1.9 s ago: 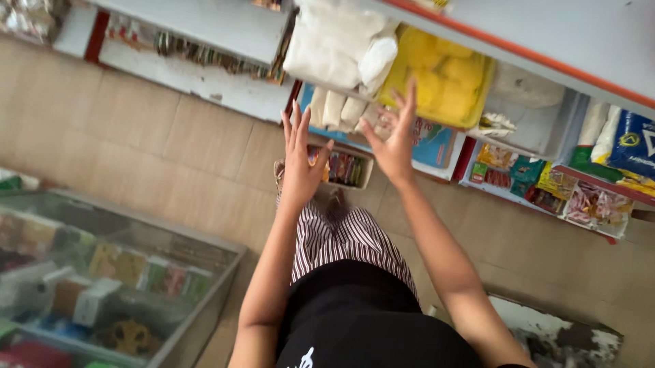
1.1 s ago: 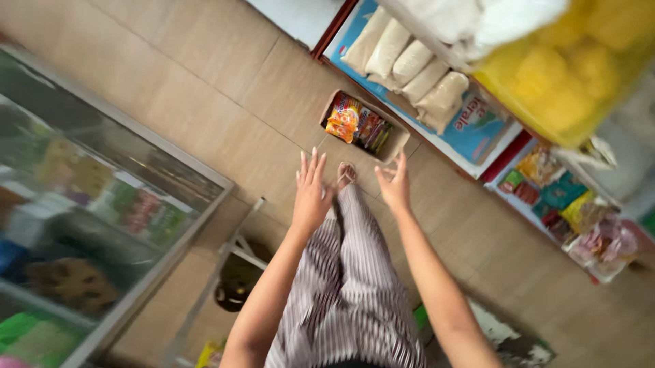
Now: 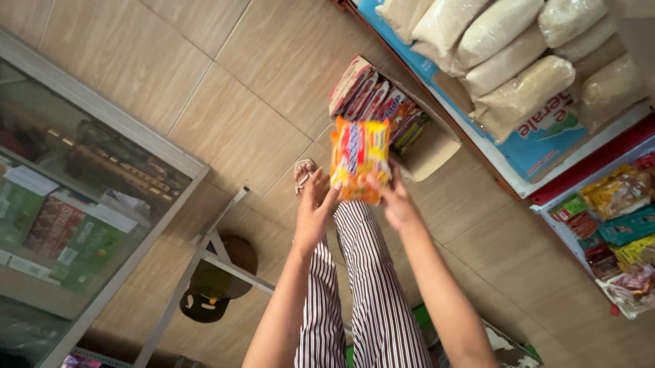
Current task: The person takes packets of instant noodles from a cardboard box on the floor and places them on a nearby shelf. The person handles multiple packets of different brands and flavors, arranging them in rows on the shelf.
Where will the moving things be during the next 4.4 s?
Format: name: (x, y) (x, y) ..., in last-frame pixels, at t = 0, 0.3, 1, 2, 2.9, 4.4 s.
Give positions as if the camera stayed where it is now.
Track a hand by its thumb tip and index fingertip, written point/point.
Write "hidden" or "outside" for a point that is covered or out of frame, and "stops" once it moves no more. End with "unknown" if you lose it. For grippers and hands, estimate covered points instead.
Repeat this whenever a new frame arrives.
orange Mie Sedaap noodle packet: (360, 158) (347, 204) outside hidden hidden hidden
left hand: (336, 186)/(323, 170) (329, 210)/(324, 190) outside unknown
right hand: (371, 181)/(383, 158) (348, 226)/(358, 186) outside unknown

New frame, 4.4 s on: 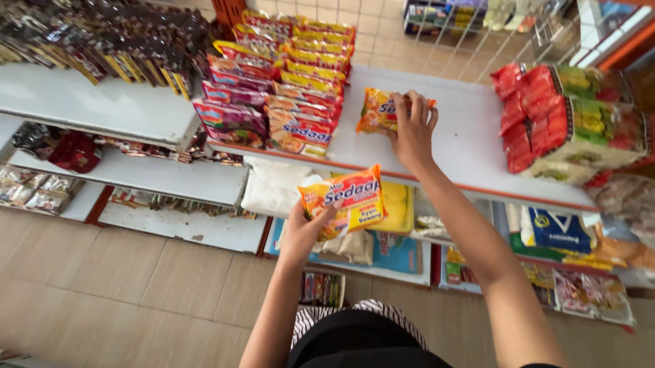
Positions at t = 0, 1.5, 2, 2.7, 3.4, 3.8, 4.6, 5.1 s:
orange Mie Sedaap noodle packet: (390, 112) (384, 41) (384, 41) (384, 41) (384, 41) (384, 41) hidden hidden
orange Mie Sedaap noodle packet: (345, 201) (327, 183) (328, 183) (381, 97) (383, 55) (384, 53) (368, 96) hidden
left hand: (338, 205)/(332, 196) (324, 190)/(319, 180) (338, 197)/(323, 166) (367, 177)/(358, 148) (367, 179)/(360, 152) (363, 178)/(360, 151) (333, 219)/(332, 194) (290, 303)/(275, 283)
right hand: (382, 132)/(396, 96) (371, 156)/(381, 112) (353, 200)/(342, 157) (395, 112)/(385, 78) (384, 70)/(384, 32) (385, 70)/(382, 35) (332, 207)/(330, 177) (292, 265)/(288, 244)

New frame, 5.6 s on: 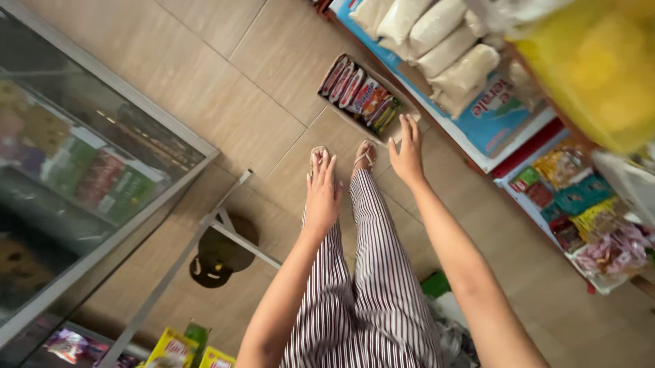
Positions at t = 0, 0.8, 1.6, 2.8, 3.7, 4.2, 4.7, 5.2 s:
white Mie Sedaap Goreng packet: hidden hidden hidden hidden hidden (355, 107) (378, 250) outside
white Mie Sedaap Goreng packet: hidden hidden hidden hidden hidden (361, 119) (365, 203) (359, 305)
white Mie Sedaap Goreng packet: hidden hidden hidden hidden hidden (359, 134) (342, 194) (337, 299)
white Mie Sedaap Goreng packet: hidden hidden hidden hidden hidden (353, 149) (320, 184) (317, 294)
left hand: (339, 186)/(332, 157) (345, 135)/(342, 116) (347, 136)/(342, 117) (347, 134)/(346, 117) (350, 140)/(341, 121) (315, 157)/(311, 142) (297, 182)/(302, 153) (340, 356)/(332, 268)
right hand: (390, 140)/(403, 115) (386, 109)/(379, 97) (377, 108)/(374, 101) (361, 102)/(339, 99) (383, 121)/(354, 110) (364, 158)/(368, 115) (381, 235)/(376, 186) (410, 320)/(392, 270)

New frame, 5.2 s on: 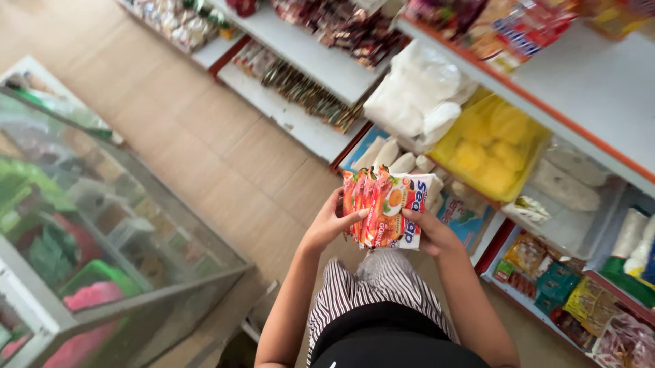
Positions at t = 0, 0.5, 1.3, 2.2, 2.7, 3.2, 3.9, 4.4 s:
white Mie Sedaap Goreng packet: (401, 210) (527, 192) outside outside outside stops
white Mie Sedaap Goreng packet: (374, 208) (437, 184) (517, 170) (495, 95) (484, 88) (473, 87) (527, 119) (557, 123)
white Mie Sedaap Goreng packet: (360, 205) (414, 178) (486, 149) (471, 74) (459, 68) (446, 68) (491, 106) (485, 112)
white Mie Sedaap Goreng packet: (349, 202) (401, 172) hidden hidden hidden hidden (474, 97) (470, 96)
left hand: (365, 211)/(354, 187) (422, 180)/(413, 162) (501, 165)/(483, 147) (475, 92)/(460, 68) (465, 86)/(447, 67) (453, 88)/(439, 69) (512, 121)/(478, 89) (491, 117)/(472, 91)
right hand: (404, 211)/(390, 199) (470, 189)/(470, 173) (572, 191)/(554, 184) (593, 70)/(621, 34) (594, 26)/outside (593, 11)/outside (520, 132)/(550, 110) (552, 132)/(567, 111)

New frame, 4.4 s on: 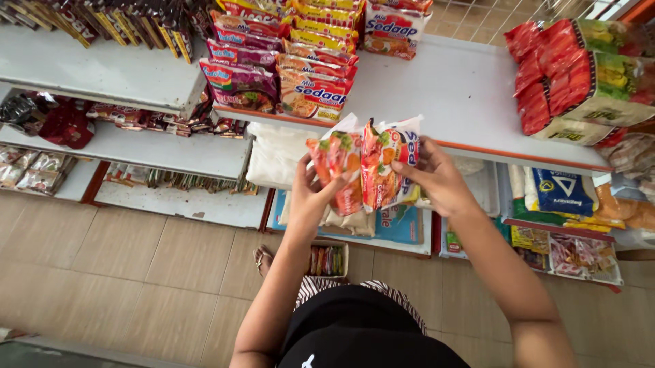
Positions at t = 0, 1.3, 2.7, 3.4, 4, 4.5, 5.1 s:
white Mie Sedaap Goreng packet: (392, 164) (388, 35) (405, 13) stops
white Mie Sedaap Goreng packet: (339, 169) (313, 167) (396, 163) (387, 54) (388, 43) (405, 30) (405, 30)
white Mie Sedaap Goreng packet: (320, 162) (284, 164) (343, 171) (313, 166) (315, 167) (341, 148) (404, 84)
left hand: (343, 176)/(322, 151) (302, 179)/(286, 161) (336, 170)/(331, 159) (296, 172)/(287, 163) (299, 172)/(290, 162) (316, 158)/(315, 151) (338, 147)/(345, 128)
right hand: (396, 165)/(400, 138) (385, 59)/(395, 5) (404, 160)/(405, 131) (395, 70)/(386, 36) (389, 57)/(388, 20) (360, 152)/(365, 98) (404, 100)/(397, 65)

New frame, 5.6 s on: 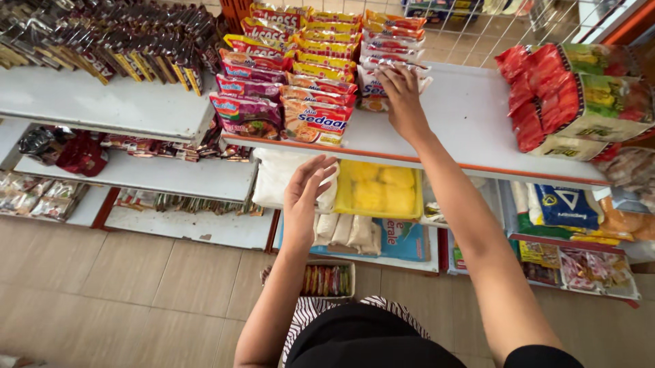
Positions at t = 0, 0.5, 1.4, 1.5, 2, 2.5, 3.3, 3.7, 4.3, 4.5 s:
white Mie Sedaap Goreng packet: (384, 88) (383, 86) (370, 109) (370, 109) hidden hidden hidden hidden hidden hidden
white and red noodle packet: hidden hidden hidden hidden (328, 279) (328, 279) (323, 288) (298, 302) (291, 303) (290, 305)
left hand: (319, 173)/(323, 158) (333, 173)/(342, 162) (297, 228)/(299, 212) (284, 243)/(282, 228) (290, 306)/(286, 298) (317, 312)/(312, 300) (327, 310)/(312, 299) (309, 309)/(298, 309) (301, 308)/(292, 309) (301, 311)/(291, 313)
right hand: (389, 103)/(376, 74) (383, 101)/(374, 68) (346, 152)/(355, 118) (327, 185)/(331, 154) (328, 269)/(325, 257) (347, 292)/(343, 283) (342, 301)/(333, 299) (330, 289)/(326, 285) (352, 289)/(346, 285) (347, 286)/(341, 282)

